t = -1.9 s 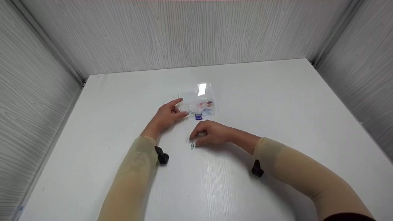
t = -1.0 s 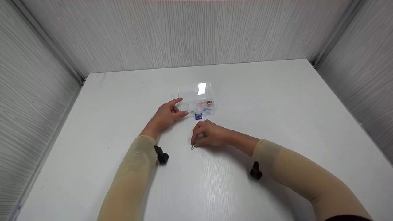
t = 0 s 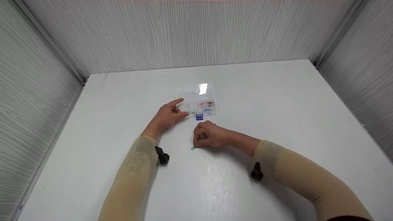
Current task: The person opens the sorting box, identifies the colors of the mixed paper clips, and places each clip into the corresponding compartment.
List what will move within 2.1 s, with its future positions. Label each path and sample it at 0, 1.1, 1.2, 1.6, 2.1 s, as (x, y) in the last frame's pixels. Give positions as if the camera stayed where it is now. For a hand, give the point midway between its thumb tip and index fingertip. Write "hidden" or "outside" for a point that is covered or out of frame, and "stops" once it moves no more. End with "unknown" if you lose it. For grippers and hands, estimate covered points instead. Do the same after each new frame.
green paper clip: (194, 147) (193, 124) (193, 118) (193, 106) (191, 106)
right hand: (193, 143) (193, 122) (193, 115) (193, 104) (191, 103)

